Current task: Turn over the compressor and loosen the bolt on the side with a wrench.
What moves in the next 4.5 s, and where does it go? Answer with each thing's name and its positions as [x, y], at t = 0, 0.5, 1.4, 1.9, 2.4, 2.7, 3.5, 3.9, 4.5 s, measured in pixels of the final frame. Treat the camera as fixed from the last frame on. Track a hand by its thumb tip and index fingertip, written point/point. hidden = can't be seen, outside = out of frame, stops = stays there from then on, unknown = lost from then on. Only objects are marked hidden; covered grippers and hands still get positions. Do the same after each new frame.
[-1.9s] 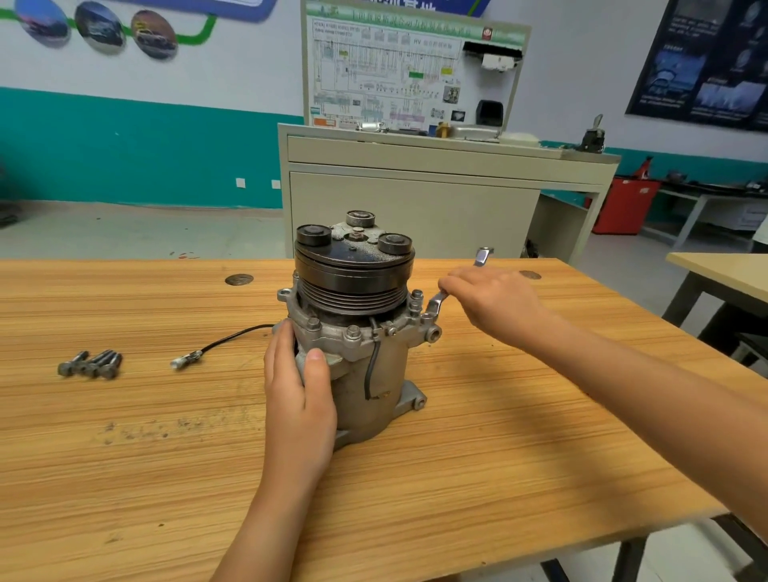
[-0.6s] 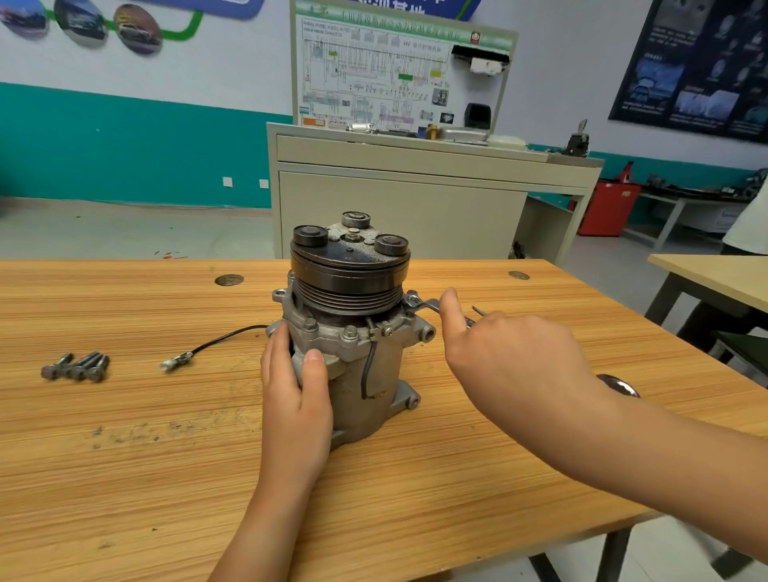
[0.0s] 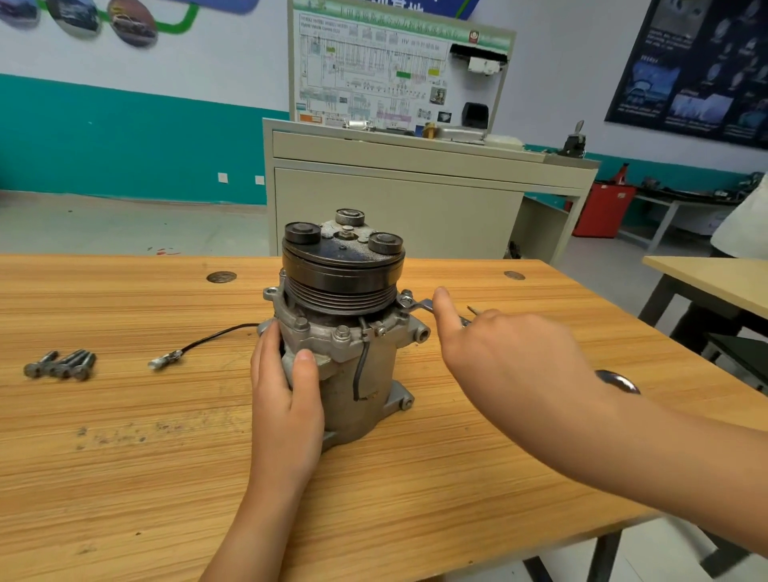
silver ring wrench: [506, 338] [487, 352] [432, 259] [508, 349] [492, 350] [504, 335] [448, 271] [516, 341] [512, 331]
right hand: [485, 331]/[423, 264] [455, 355]/[421, 290] [433, 264]/[418, 243] [476, 330]/[437, 258] [476, 326]/[439, 287] [479, 314]/[423, 275] [439, 276]/[434, 244] [470, 314]/[438, 244] [456, 311]/[445, 272]

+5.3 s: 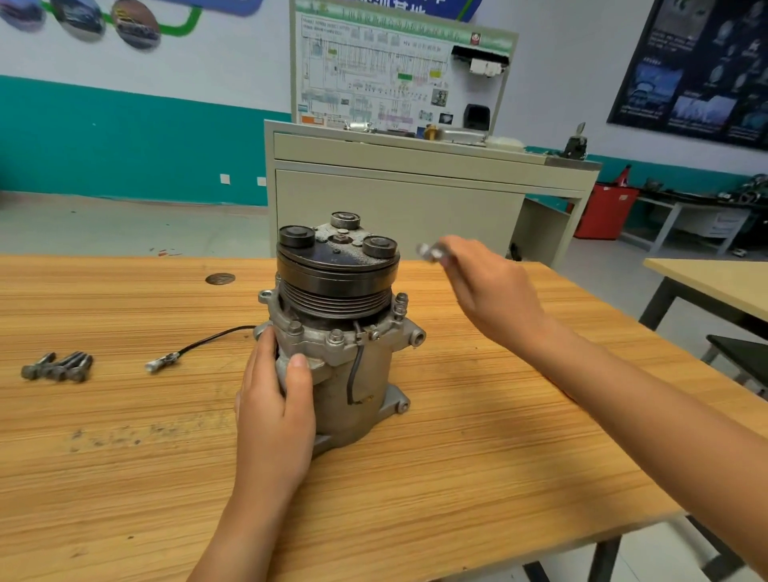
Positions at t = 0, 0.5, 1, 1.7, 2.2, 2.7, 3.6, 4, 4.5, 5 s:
silver ring wrench: [462, 264] [504, 332] [505, 338] [459, 268] [481, 297] [495, 349] [437, 269] [496, 247] [493, 350] [498, 297]
right hand: [438, 259]/[437, 253] [458, 310]/[430, 255] [445, 323]/[429, 289] [469, 279]/[420, 263] [459, 296]/[454, 244] [468, 339]/[427, 258] [457, 270]/[427, 264] [468, 259]/[473, 211] [458, 335]/[424, 259] [495, 320]/[451, 282]

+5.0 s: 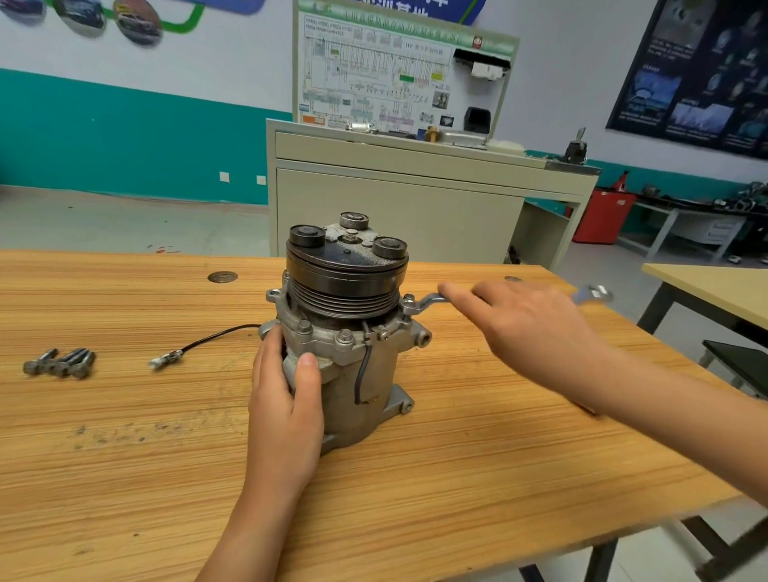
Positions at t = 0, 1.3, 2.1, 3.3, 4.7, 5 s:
silver ring wrench: [504, 299] [500, 336] [506, 345] [510, 345] [423, 383] [426, 389]
left hand: [303, 352]/[278, 309] [301, 352]/[280, 310] [302, 353]/[286, 307] [303, 353]/[287, 305] [369, 307]/[384, 314] [375, 300]/[383, 301]
right hand: [500, 322]/[457, 283] [447, 323]/[430, 302] [462, 322]/[430, 261] [466, 322]/[423, 260] [404, 331]/[403, 339] [412, 340]/[394, 333]

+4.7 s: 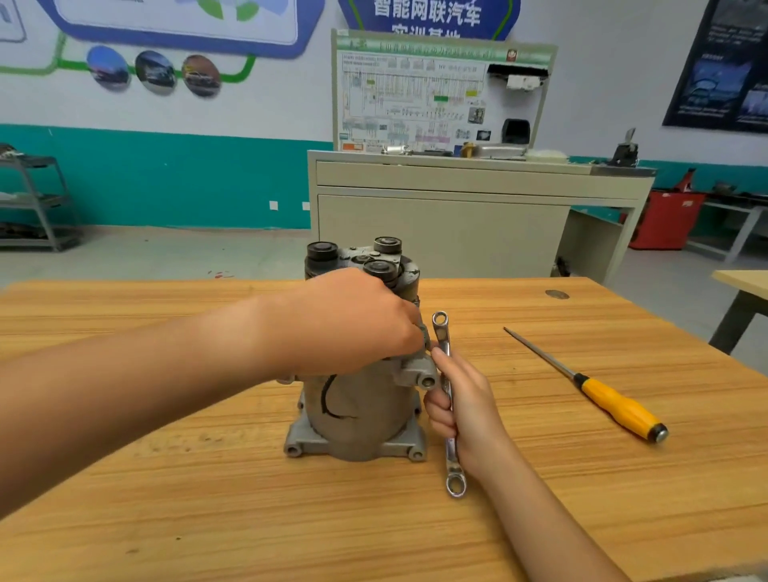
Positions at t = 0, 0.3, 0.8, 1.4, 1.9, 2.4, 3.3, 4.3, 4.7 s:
metal compressor with black pulley: [359, 366] [359, 366] [359, 366] [359, 366] [359, 366] [359, 366] [359, 366] [366, 354] [376, 345]
silver ring wrench: [449, 403] [451, 409] [452, 419] [454, 424] [454, 426] [454, 427] [455, 427] [470, 359] [507, 335]
steel bolt: hidden hidden hidden [404, 344] [403, 343] [403, 342] [402, 342] [430, 319] [430, 319]
left hand: [388, 326]/[404, 333] [394, 320]/[403, 320] [398, 340]/[393, 336] [385, 338]/[401, 339] [410, 352]/[397, 328] [390, 337]/[401, 331] [386, 339]/[401, 337] [425, 267]/[428, 270] [442, 245]/[418, 233]
right hand: [428, 350]/[427, 357] [435, 359]/[419, 352] [437, 365]/[416, 362] [440, 368]/[422, 375] [443, 369]/[421, 376] [443, 369]/[418, 373] [444, 368]/[423, 377] [420, 362]/[433, 336] [471, 312]/[453, 278]

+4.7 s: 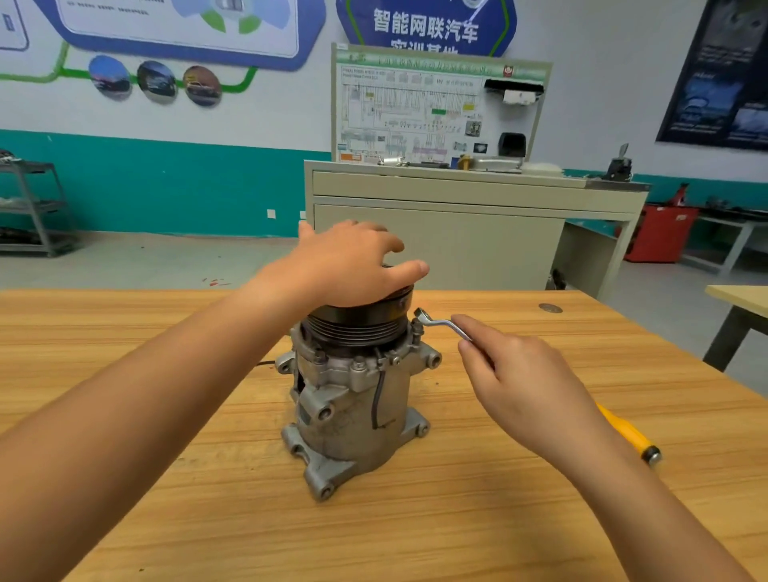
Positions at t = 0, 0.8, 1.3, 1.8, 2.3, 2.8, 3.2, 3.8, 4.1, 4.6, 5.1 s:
silver ring wrench: [492, 355] [528, 339] [524, 333] [452, 303] [520, 361] [517, 364] [459, 292] [515, 357] [524, 360] [520, 356] [439, 299]
left hand: [427, 261]/[404, 247] [421, 273]/[393, 264] [416, 275]/[397, 263] [411, 285]/[421, 251] [403, 271]/[411, 249] [404, 272]/[412, 252] [403, 272]/[413, 248] [410, 277]/[416, 254] [408, 278]/[414, 255] [404, 272]/[412, 247] [398, 269]/[414, 217]
right hand: [455, 330]/[438, 295] [471, 327]/[442, 310] [458, 335]/[426, 287] [453, 310]/[443, 301] [481, 338]/[450, 297] [475, 347]/[435, 286] [469, 301]/[445, 291] [481, 338]/[449, 301] [487, 335]/[452, 303] [459, 349]/[435, 286] [439, 305]/[424, 294]

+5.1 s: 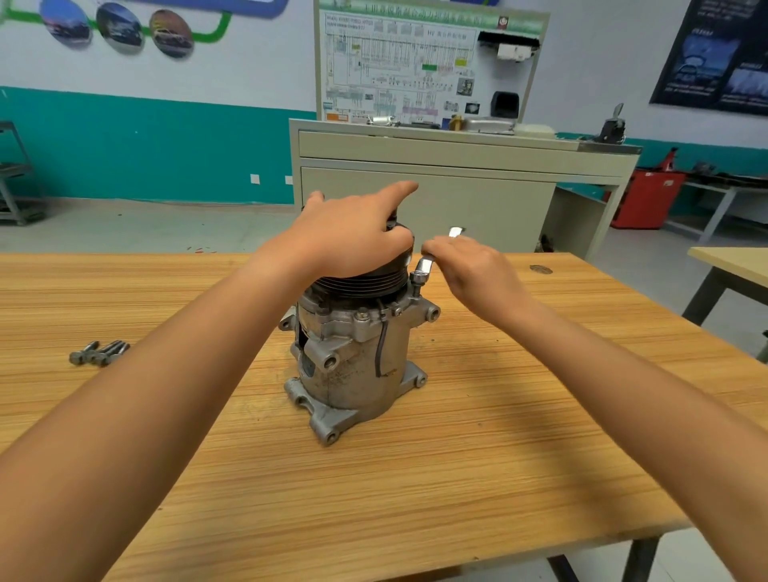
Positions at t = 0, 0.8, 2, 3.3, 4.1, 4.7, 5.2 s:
silver ring wrench: [438, 254] [515, 306] [498, 240] [487, 249] [477, 266] [445, 359] [439, 361]
steel bolt: [415, 283] [417, 282] [417, 284] [420, 283] [366, 305] [266, 285] [171, 267]
left hand: [399, 221]/[414, 169] [383, 334]/[298, 265] [350, 331]/[284, 276] [331, 324]/[288, 282] [260, 289]/[251, 257] [367, 306]/[367, 294] [152, 242]/[158, 229]
right hand: [438, 260]/[422, 249] [481, 289]/[438, 250] [480, 240]/[474, 213] [482, 255]/[437, 233] [460, 266]/[444, 244] [415, 325]/[413, 316] [407, 326]/[405, 317]

